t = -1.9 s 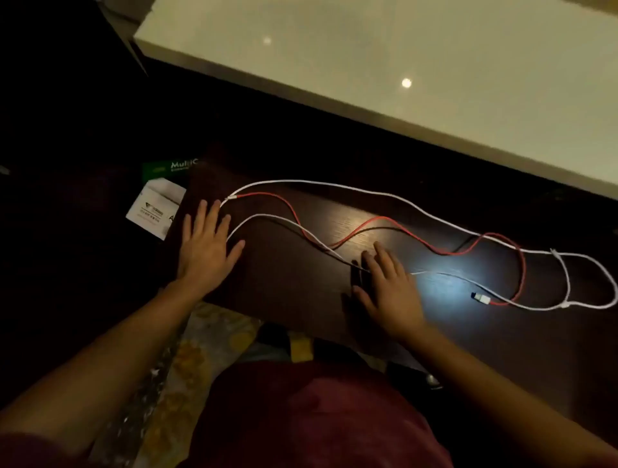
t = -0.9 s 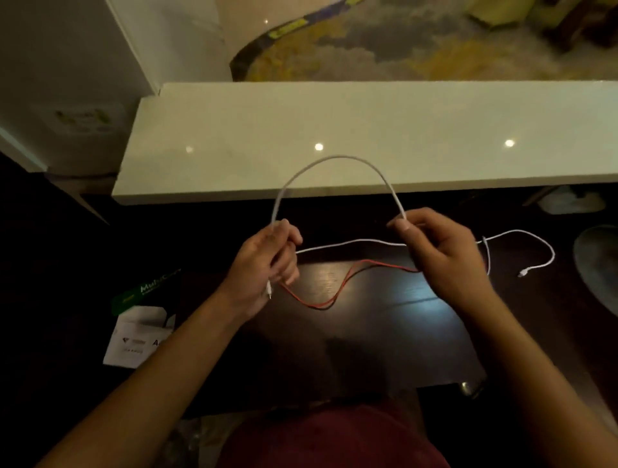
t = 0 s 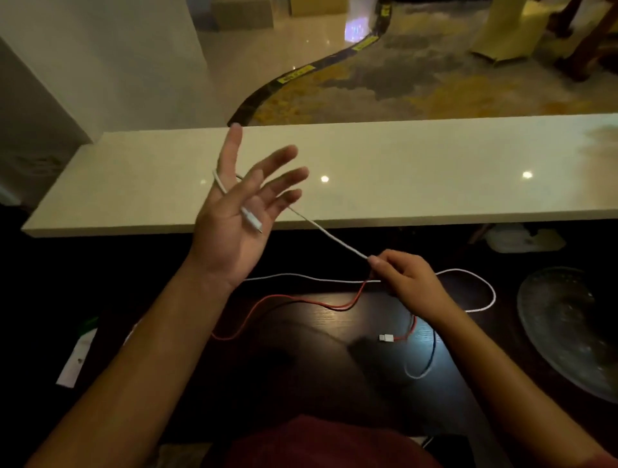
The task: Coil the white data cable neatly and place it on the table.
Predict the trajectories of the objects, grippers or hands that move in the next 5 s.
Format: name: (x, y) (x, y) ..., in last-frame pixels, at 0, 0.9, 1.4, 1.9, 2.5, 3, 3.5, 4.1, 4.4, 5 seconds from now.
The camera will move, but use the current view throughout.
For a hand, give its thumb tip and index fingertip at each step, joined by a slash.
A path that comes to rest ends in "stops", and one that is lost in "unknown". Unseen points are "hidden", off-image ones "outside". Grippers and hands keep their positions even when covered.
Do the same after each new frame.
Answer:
white data cable: (359, 254) (350, 282) (336, 246) (259, 246) (302, 277) (304, 283) (334, 314) (345, 307) (355, 338) (343, 315)
left hand: (261, 174)/(247, 129) (330, 288)/(321, 286) (358, 315)/(348, 331) (302, 239)/(330, 248) (346, 305)/(347, 294) (343, 320)/(332, 317) (386, 381)/(368, 395) (366, 328)/(376, 347) (384, 363)/(396, 366) (393, 337)/(405, 332)
right hand: (370, 257)/(374, 277) (364, 299)/(344, 298) (361, 213)/(348, 239) (313, 287)/(326, 308) (349, 265)/(343, 262) (347, 297)/(346, 311) (328, 273)/(334, 280) (381, 218)/(377, 235) (369, 229)/(365, 246) (319, 250)/(329, 271)

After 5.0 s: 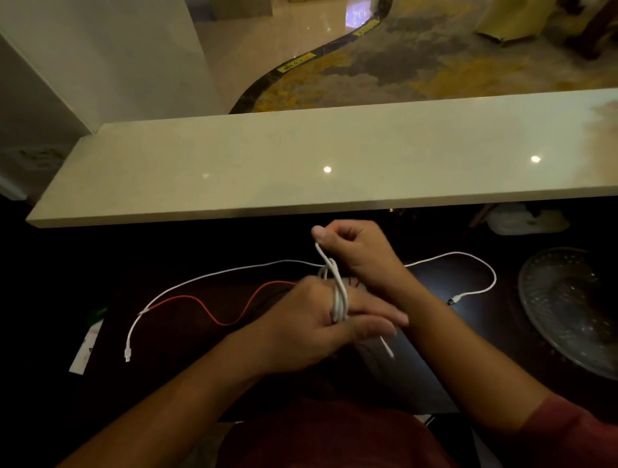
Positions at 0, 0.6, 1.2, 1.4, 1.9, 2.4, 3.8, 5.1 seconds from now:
white data cable: (339, 294) (290, 233) (292, 232) (315, 245) (354, 277) (301, 209) (321, 251) (317, 235)
left hand: (383, 310)/(397, 305) (343, 228)/(349, 196) (323, 232)/(335, 238) (355, 271)/(340, 270) (394, 307)/(356, 337) (343, 201)/(372, 229) (317, 190)/(344, 303) (300, 173)/(328, 280)
right hand: (313, 230)/(323, 250) (313, 252)/(320, 281) (343, 245)/(334, 262) (357, 243)/(352, 257) (354, 227)/(369, 227) (313, 255)/(318, 282) (356, 225)/(362, 226) (342, 255)/(326, 242)

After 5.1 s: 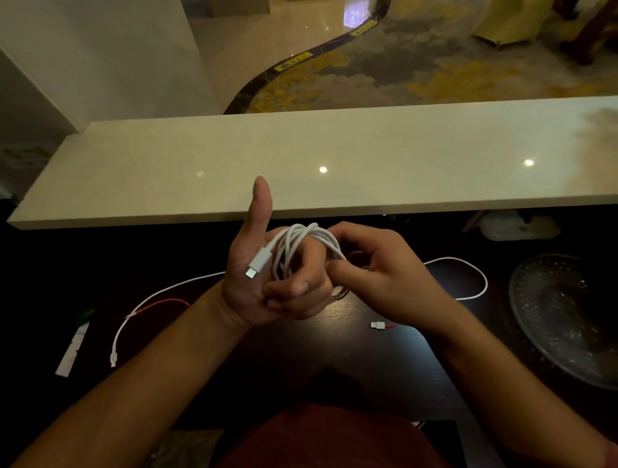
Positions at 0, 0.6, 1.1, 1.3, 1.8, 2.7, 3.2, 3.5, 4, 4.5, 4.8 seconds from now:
white data cable: (301, 246) (322, 258) (326, 277) (324, 261) (319, 250) (332, 253) (330, 251) (329, 258) (313, 264) (225, 315) (146, 354)
left hand: (283, 183)/(310, 296) (333, 253)/(327, 305) (331, 273)/(320, 326) (328, 249)/(311, 290) (310, 227)/(297, 269) (321, 231)/(340, 239) (311, 215)/(330, 232) (314, 225)/(326, 228) (286, 240)/(298, 233) (204, 315)/(212, 299) (127, 362)/(138, 350)
right hand: (328, 265)/(312, 252) (340, 275)/(327, 282) (348, 308)/(340, 311) (323, 286)/(322, 286) (310, 255)/(324, 212) (338, 246)/(330, 238) (336, 251)/(349, 231) (343, 250)/(329, 246) (333, 258)/(327, 239) (255, 302)/(243, 282) (178, 336)/(166, 325)

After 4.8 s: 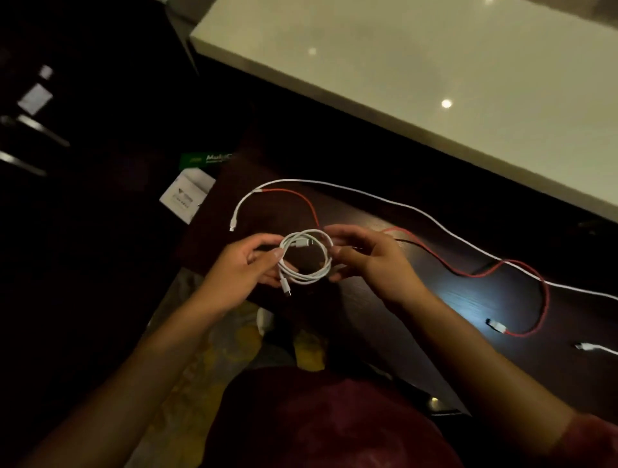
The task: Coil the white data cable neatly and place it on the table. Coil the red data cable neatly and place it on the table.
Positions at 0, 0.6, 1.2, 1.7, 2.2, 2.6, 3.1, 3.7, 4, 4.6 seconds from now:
white data cable: (305, 257) (200, 250) (201, 246) (199, 246) (204, 247) stops
red data cable: (401, 231) (401, 231) (401, 231) (401, 231) (401, 231) (401, 231) (401, 231) (436, 254) (473, 259) outside
left hand: (279, 252)/(288, 244) (178, 253)/(184, 246) (185, 246)/(189, 240) (186, 244)/(189, 236) (181, 208)/(179, 189) (260, 197)/(264, 169) (372, 238)/(370, 210) (436, 248)/(414, 254) (517, 240)/(518, 249) (583, 172)/(543, 182)
right hand: (336, 253)/(326, 235) (222, 244)/(219, 239) (222, 240)/(220, 238) (219, 239)/(217, 233) (239, 213)/(240, 199) (354, 241)/(374, 208) (485, 301)/(507, 273) (472, 293)/(473, 280) (480, 287)/(475, 279) outside

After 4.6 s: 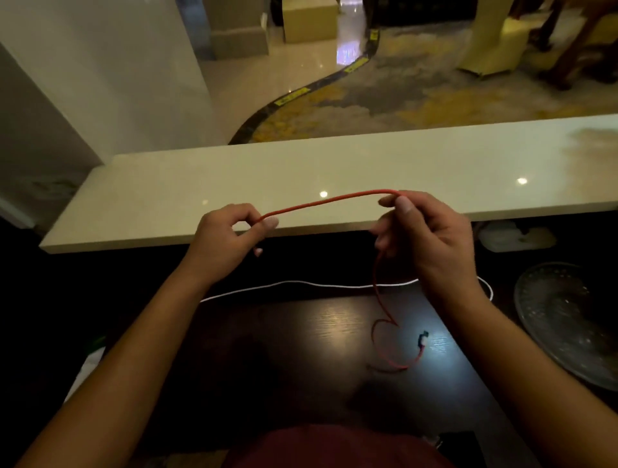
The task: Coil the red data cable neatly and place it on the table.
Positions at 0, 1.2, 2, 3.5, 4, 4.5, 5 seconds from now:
red data cable: (379, 256) (387, 271) (364, 314) (364, 267) (361, 243) (354, 240) (368, 284)
left hand: (275, 221)/(264, 234) (317, 248)/(311, 276) (268, 166)/(301, 150) (350, 271)/(365, 251) (336, 258)/(336, 248) (320, 261)/(331, 244) (385, 326)/(416, 331)
right hand: (402, 202)/(382, 202) (415, 184)/(400, 196) (329, 258)/(333, 285) (366, 271)/(353, 276) (391, 252)/(369, 248) (398, 231)/(377, 229) (341, 210)/(340, 227)

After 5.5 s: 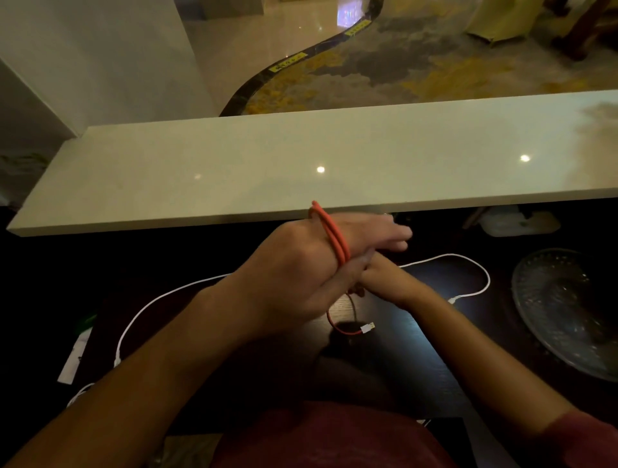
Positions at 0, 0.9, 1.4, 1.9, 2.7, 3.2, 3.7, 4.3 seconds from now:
red data cable: (334, 236) (324, 269) (376, 292) (304, 219) (287, 234) (335, 298) (307, 239) (283, 211)
left hand: (363, 246)/(391, 222) (338, 293)/(348, 280) (410, 354)/(411, 350) (345, 241)/(362, 291) (324, 263)/(335, 205) (366, 341)/(363, 351) (316, 221)/(358, 290) (312, 228)/(328, 204)
right hand: (333, 269)/(352, 287) (359, 301)/(355, 304) (360, 237)/(358, 252) (319, 280)/(332, 301) (350, 276)/(345, 293) (355, 261)/(358, 265) (338, 234)/(338, 269) (321, 283)/(322, 297)

